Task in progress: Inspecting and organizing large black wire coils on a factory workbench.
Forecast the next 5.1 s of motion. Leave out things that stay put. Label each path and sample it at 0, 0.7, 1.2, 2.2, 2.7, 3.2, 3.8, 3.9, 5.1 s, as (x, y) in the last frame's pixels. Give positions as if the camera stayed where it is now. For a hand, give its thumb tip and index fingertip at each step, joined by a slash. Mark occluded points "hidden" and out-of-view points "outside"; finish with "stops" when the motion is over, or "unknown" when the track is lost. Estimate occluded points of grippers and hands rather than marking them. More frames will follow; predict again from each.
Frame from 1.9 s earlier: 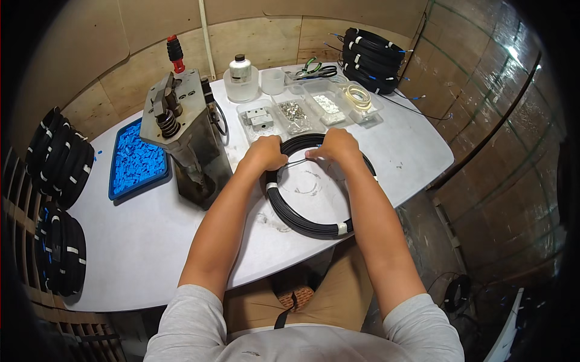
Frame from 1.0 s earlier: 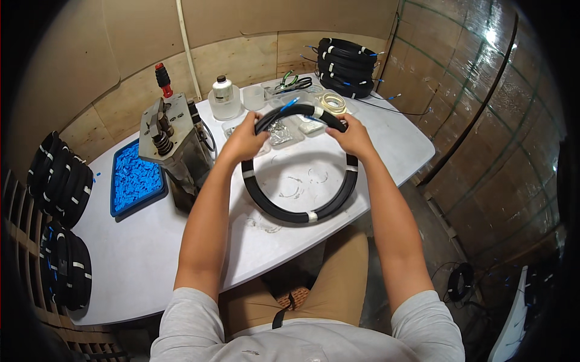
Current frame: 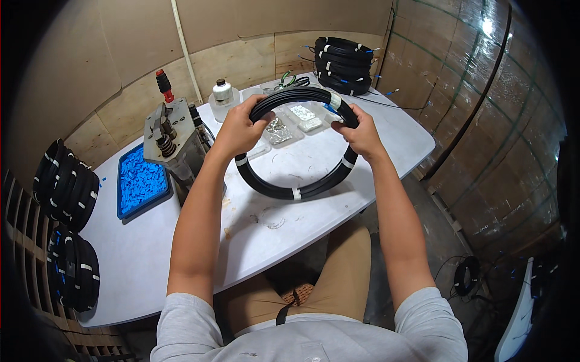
left hand: (272, 117)/(268, 105) (279, 112)/(275, 102) (285, 111)/(276, 102) (280, 114)/(272, 108) (274, 123)/(264, 118) (255, 128)/(254, 130) (267, 125)/(257, 117) (268, 126)/(257, 117) (252, 140)/(248, 141)
right hand: (332, 126)/(336, 115) (330, 119)/(336, 115) (332, 119)/(337, 115) (330, 118)/(339, 111) (338, 121)/(345, 112) (333, 131)/(337, 126) (339, 134)/(342, 129) (340, 135)/(343, 130) (330, 139)/(333, 138)

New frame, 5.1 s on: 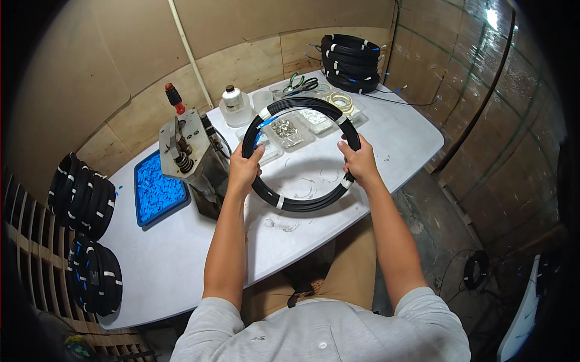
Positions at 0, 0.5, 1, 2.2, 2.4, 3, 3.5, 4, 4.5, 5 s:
black cable coil with white tape bands: (302, 154) (307, 167) (310, 171) (313, 171) (306, 167) (313, 131) stops
left hand: (263, 147)/(260, 148) (269, 143)/(261, 134) (263, 160)/(264, 137) (258, 160)/(262, 141) (249, 147)/(263, 141) (281, 179)/(266, 152) (280, 170)/(269, 157) (274, 165)/(268, 152) (274, 177)/(268, 145) (277, 178)/(271, 154)
right hand: (339, 143)/(342, 142) (341, 150)/(346, 148) (349, 152)/(350, 150) (371, 141)/(356, 128) (357, 148)/(359, 123) (372, 127)/(362, 131) (371, 132)/(365, 140) stops

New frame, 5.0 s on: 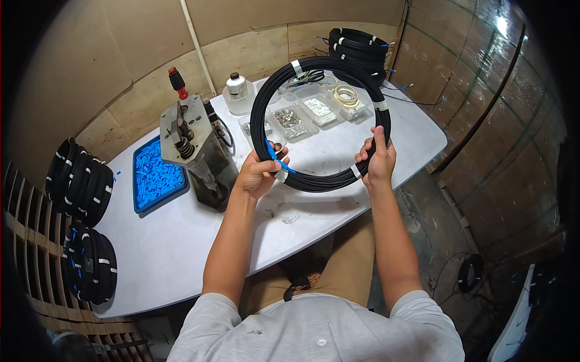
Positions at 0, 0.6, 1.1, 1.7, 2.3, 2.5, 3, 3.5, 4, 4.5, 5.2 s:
black cable coil with white tape bands: (320, 124) (322, 123) (316, 128) (319, 120) (312, 132) (314, 132) (316, 130) (321, 132) (324, 145) (313, 95) (314, 115)
left hand: (279, 168)/(274, 143) (277, 153)/(277, 139) (260, 127)/(255, 113) (266, 142)/(263, 147) (243, 128)/(252, 119) (246, 127)/(257, 126) (266, 126)/(260, 126) (267, 118)/(258, 108) (303, 120)/(293, 111) (255, 93)/(254, 96) (241, 112)/(255, 116)
right hand: (381, 127)/(374, 135) (381, 126)/(374, 135) (382, 128)/(371, 119) (381, 118)/(374, 110) (378, 126)/(379, 116) (373, 125)/(376, 115) (365, 133)/(364, 127) (374, 136)/(373, 127) (366, 125)/(362, 114) (395, 114)/(372, 103) (389, 120)/(376, 108)

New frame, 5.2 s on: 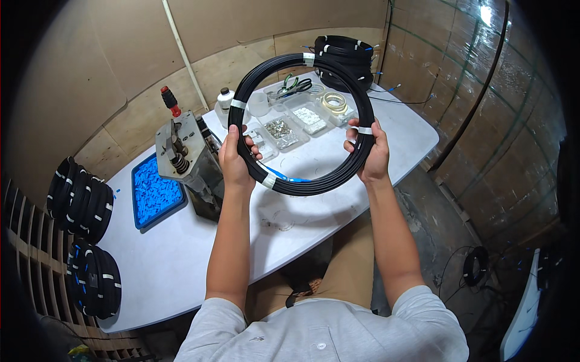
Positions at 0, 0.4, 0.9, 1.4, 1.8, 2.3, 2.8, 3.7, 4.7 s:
black cable coil with white tape bands: (301, 124) (304, 129) (313, 151) (296, 130) (300, 131) (315, 138) (376, 119) (400, 154) (394, 150)
left hand: (231, 126)/(245, 129) (237, 130)/(248, 129) (268, 141)/(262, 135) (241, 135)/(240, 140) (247, 132)/(245, 132) (247, 137)/(246, 119) (292, 109)/(314, 130) (341, 115)/(351, 117) (339, 115)/(343, 112)
right hand: (375, 122)/(362, 112) (368, 122)/(365, 107) (353, 114)/(342, 97) (365, 113)/(351, 103) (373, 120)/(357, 117) (383, 126)/(374, 110) (420, 148)/(420, 143) (459, 168)/(454, 146) (451, 157)/(449, 144)

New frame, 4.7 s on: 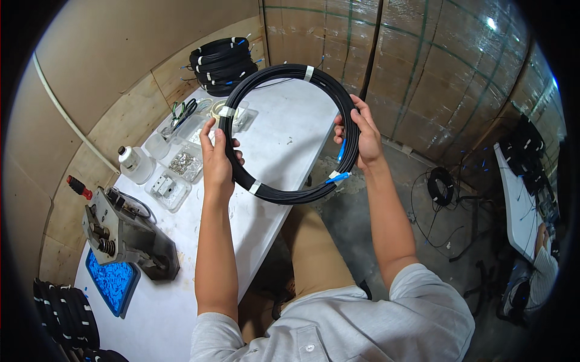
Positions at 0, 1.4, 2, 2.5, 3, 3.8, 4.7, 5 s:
black cable coil with white tape bands: (289, 134) (205, 163) (199, 173) (190, 149) (199, 164) (168, 152) (184, 161) (189, 176)
left hand: (218, 128)/(223, 122) (145, 185)/(164, 184) (138, 206)/(145, 192) (142, 199)/(150, 191) (149, 197)/(153, 191) (135, 197)/(145, 210) (139, 197)/(141, 191) (118, 205)/(138, 187)
right hand: (354, 110)/(348, 98) (271, 122)/(259, 132) (256, 125)/(252, 112) (255, 127)/(251, 119) (244, 122)/(247, 129) (253, 120)/(240, 116) (235, 130)/(239, 119) (257, 130)/(236, 101)

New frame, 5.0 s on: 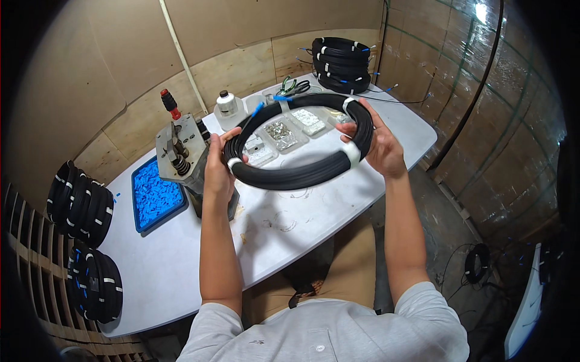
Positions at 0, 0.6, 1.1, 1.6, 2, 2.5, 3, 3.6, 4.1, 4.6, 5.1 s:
black cable coil with white tape bands: (297, 142) (298, 138) (301, 138) (306, 155) (298, 120) (297, 133) (299, 139) (301, 143) (298, 147) (304, 152) (307, 136)
left hand: (213, 134)/(238, 130) (241, 137)/(246, 144) (242, 137)/(248, 147) (235, 147)/(247, 136) (238, 144)/(249, 147) (243, 129)/(251, 139) (252, 131)/(253, 144) (254, 130)/(252, 142) (248, 130)/(247, 144) (230, 134)/(239, 121) (255, 146)/(235, 120)
right hand: (373, 133)/(360, 100) (364, 113)/(353, 109) (360, 109)/(352, 106) (365, 119)/(352, 114) (351, 131)/(351, 130) (355, 122)/(352, 131) (349, 120)/(350, 129) (336, 108)/(346, 114) (344, 122)/(345, 107) (357, 125)/(354, 112) (384, 118)/(354, 116)

